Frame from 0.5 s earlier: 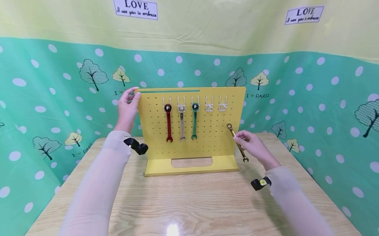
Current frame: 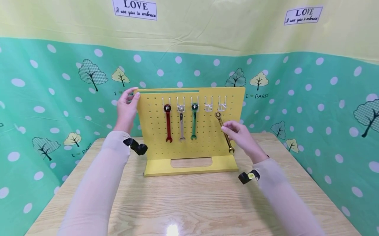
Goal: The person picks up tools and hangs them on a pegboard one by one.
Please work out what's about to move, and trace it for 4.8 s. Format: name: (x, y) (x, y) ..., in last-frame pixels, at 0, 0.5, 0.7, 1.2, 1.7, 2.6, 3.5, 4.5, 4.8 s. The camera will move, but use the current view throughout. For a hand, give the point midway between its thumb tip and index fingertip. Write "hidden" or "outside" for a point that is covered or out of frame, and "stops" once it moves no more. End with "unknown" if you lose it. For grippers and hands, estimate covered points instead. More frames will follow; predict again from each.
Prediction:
gold combination wrench: (225, 132) (218, 126) (217, 126) (214, 126) (211, 125) (208, 122) stops
right hand: (221, 127) (214, 121) (213, 121) (210, 122) (207, 121) (209, 120) (218, 131) (246, 149) (257, 154)

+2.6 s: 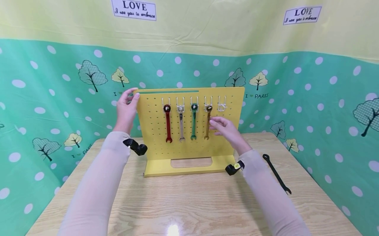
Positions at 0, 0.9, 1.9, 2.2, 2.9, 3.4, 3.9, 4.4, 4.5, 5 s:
right hand: (208, 120) (218, 131) (246, 149) (257, 154) (275, 164) (275, 168) (272, 172) (273, 171) (273, 171) (275, 169)

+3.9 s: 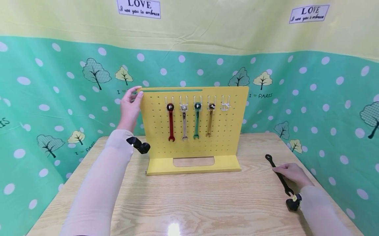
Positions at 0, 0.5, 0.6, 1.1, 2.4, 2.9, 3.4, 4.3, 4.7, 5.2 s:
black combination wrench: (280, 175) (280, 175) (280, 175) (282, 175) (273, 166) (260, 154) (248, 140) (234, 129) (232, 130) (226, 126)
right hand: (275, 172) (276, 172) (276, 171) (278, 169) (269, 160) (257, 148) (245, 135) (232, 124) (229, 125) (225, 123)

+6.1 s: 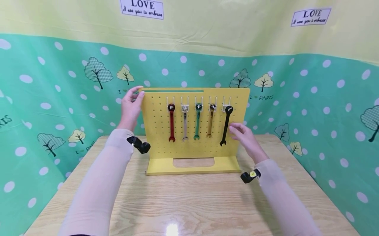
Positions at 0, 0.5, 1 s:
right hand: (229, 126) (235, 131) unknown

